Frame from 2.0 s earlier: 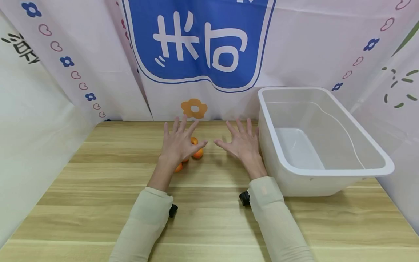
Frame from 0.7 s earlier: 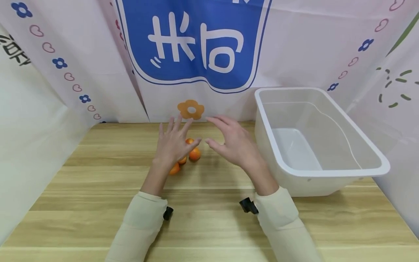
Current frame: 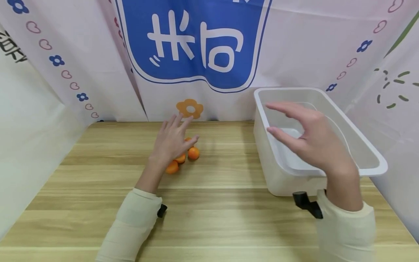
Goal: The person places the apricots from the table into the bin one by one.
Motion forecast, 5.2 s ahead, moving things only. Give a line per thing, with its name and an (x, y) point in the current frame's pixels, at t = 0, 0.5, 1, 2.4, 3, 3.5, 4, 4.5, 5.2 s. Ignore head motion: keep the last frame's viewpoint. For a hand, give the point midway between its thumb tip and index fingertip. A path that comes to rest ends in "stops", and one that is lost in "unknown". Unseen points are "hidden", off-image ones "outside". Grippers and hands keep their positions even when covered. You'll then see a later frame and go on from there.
left hand: (190, 127) (187, 126) (183, 127) (164, 135) (164, 140) (164, 139) (163, 140) (163, 140) (162, 135)
right hand: (263, 118) (326, 115) (338, 127) (342, 129) stops

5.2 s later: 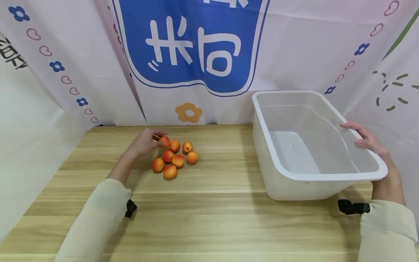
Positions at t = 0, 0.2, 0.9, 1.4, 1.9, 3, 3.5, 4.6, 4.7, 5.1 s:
orange-red apricot: (164, 142) (169, 137) (200, 125) (223, 122) (249, 117) (287, 116) (295, 124) (297, 140) (296, 140) (294, 141)
left hand: (161, 139) (167, 135) (195, 124) (220, 122) (245, 116) (283, 113) (293, 122) (298, 140) stops

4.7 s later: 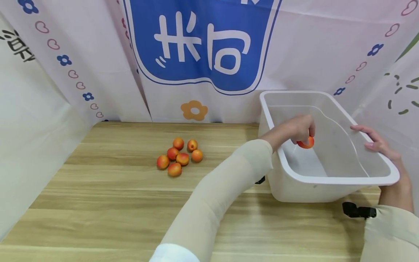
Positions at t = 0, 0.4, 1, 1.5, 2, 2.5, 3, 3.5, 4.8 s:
orange-red apricot: (305, 141) (303, 142) (291, 159) stops
left hand: (305, 141) (304, 140) (305, 134) (283, 112) (242, 112) (211, 118) (198, 125) (184, 132) (175, 139)

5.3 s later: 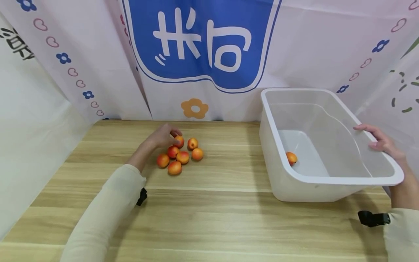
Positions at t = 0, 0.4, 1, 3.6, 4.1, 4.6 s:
orange apricot: (179, 142) (177, 141) (193, 126) (305, 122) (314, 129) (313, 130)
left hand: (175, 139) (174, 139) (190, 125) (302, 121) (312, 128) (310, 129)

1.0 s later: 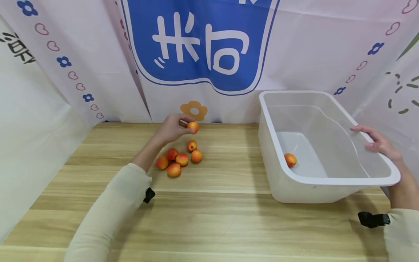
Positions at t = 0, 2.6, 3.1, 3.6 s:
orange apricot: (192, 127) (303, 123) (311, 130) (310, 131)
left hand: (189, 127) (299, 123) (309, 129) (307, 130)

